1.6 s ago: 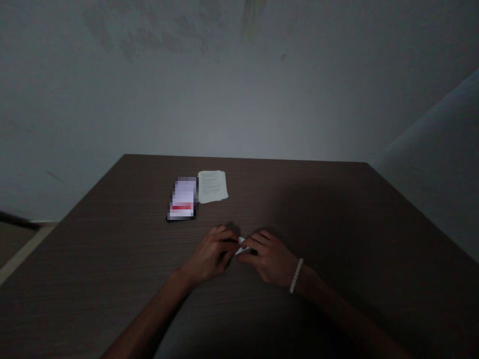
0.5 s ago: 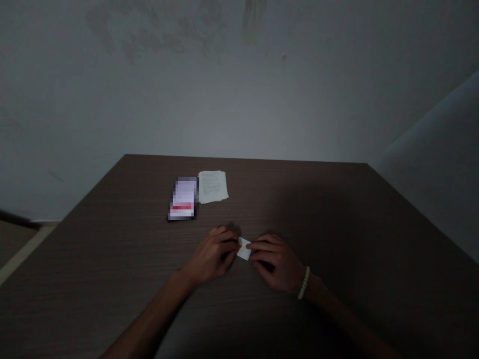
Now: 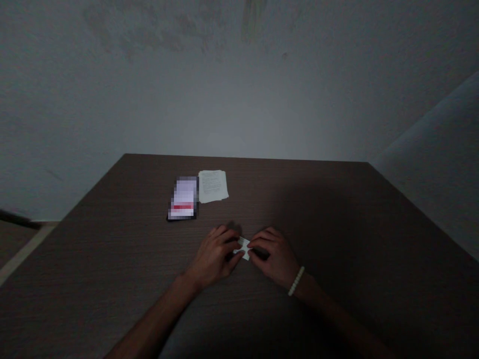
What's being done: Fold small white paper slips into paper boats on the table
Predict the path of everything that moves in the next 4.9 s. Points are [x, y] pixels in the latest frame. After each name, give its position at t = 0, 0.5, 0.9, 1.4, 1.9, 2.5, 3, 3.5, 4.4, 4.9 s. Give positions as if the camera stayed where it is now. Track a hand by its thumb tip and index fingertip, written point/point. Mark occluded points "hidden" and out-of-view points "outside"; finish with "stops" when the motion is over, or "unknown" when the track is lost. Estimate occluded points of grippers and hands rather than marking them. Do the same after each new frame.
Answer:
left hand: [242, 254]/[242, 253] [242, 253]/[242, 253] [242, 253]/[242, 251] [239, 247]/[241, 238] [239, 245]/[239, 238] [234, 244]/[237, 242] [231, 242]/[236, 244] [229, 243]/[237, 246] [229, 243]/[235, 246] [238, 257]/[242, 238]
right hand: [249, 252]/[247, 250] [252, 241]/[249, 243] [255, 235]/[252, 236] [246, 240]/[247, 236] [244, 244]/[244, 239] [243, 243]/[246, 241] stops

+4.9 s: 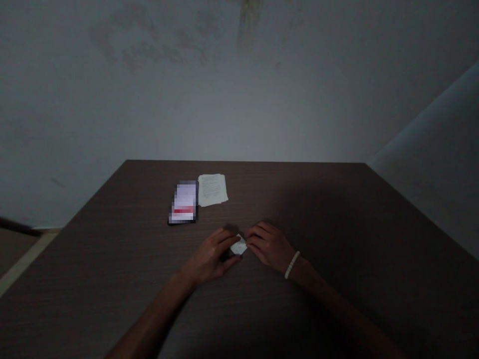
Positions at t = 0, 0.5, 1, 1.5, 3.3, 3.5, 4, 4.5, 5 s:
left hand: [238, 259]/[242, 240] [241, 257]/[243, 249] [241, 259]/[243, 255] [241, 258]/[242, 260] unknown
right hand: [247, 245]/[246, 246] [248, 246]/[245, 247] [250, 245]/[246, 249] [254, 251]/[248, 251] [253, 258]/[245, 250] [250, 253]/[246, 250] [242, 249]/[243, 249] stops

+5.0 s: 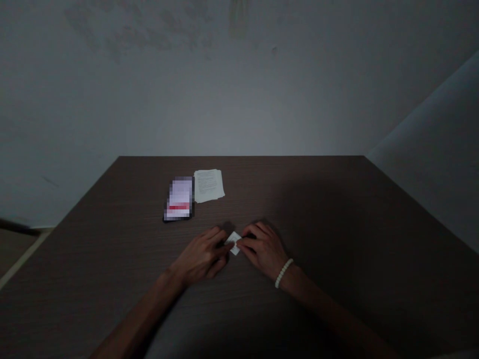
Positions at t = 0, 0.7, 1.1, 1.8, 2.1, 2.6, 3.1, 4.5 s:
left hand: [225, 255]/[235, 248] [214, 256]/[224, 247] [223, 259]/[233, 253] [233, 268]/[244, 257] [233, 267]/[243, 259] [233, 266]/[242, 259] [233, 266]/[244, 258] [231, 261]/[241, 253]
right hand: [239, 246]/[239, 247] [240, 245]/[238, 247] [239, 245]/[238, 247] [240, 238]/[241, 240] [240, 239]/[242, 241] [242, 238]/[243, 240] [246, 236]/[247, 240] [241, 253]/[238, 245]

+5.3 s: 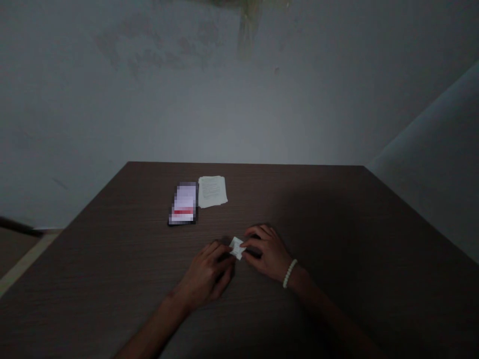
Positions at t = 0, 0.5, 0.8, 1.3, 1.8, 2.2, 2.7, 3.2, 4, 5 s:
left hand: [231, 268]/[239, 263] [235, 254]/[235, 250] [233, 253]/[233, 249] [234, 254]/[234, 250] [234, 250]/[231, 249] [237, 251]/[239, 252] [239, 254]/[239, 258] [240, 255]/[242, 257] [230, 252]/[237, 253] [234, 255]/[233, 258]

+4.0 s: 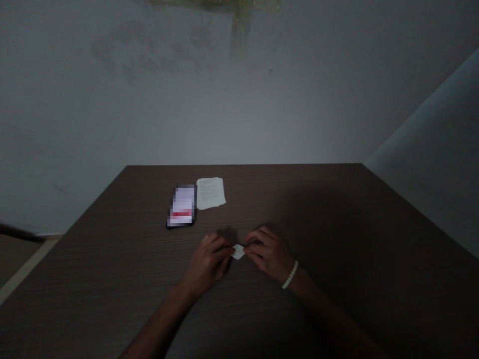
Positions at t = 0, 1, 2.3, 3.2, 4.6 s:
left hand: [229, 253]/[236, 254] [232, 256]/[231, 259] [236, 251]/[228, 257] [233, 252]/[229, 257] [235, 253]/[241, 245]

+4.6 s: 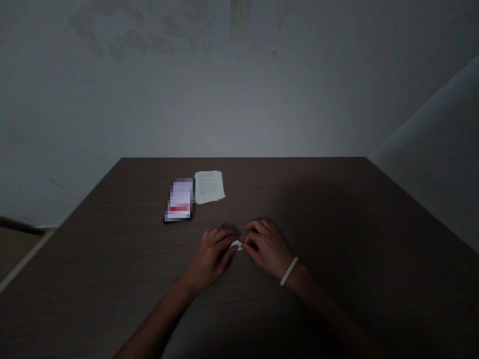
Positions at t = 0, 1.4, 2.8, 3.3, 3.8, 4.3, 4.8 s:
left hand: [234, 249]/[240, 240] [238, 246]/[236, 246] [234, 243]/[236, 242] [235, 243]/[235, 244] [234, 243]/[234, 247] stops
right hand: [243, 246]/[246, 247] [245, 245]/[247, 245] [245, 242]/[245, 244] [252, 238]/[251, 240] [243, 244]/[244, 247] [242, 248]/[244, 247] [239, 254]/[245, 247]

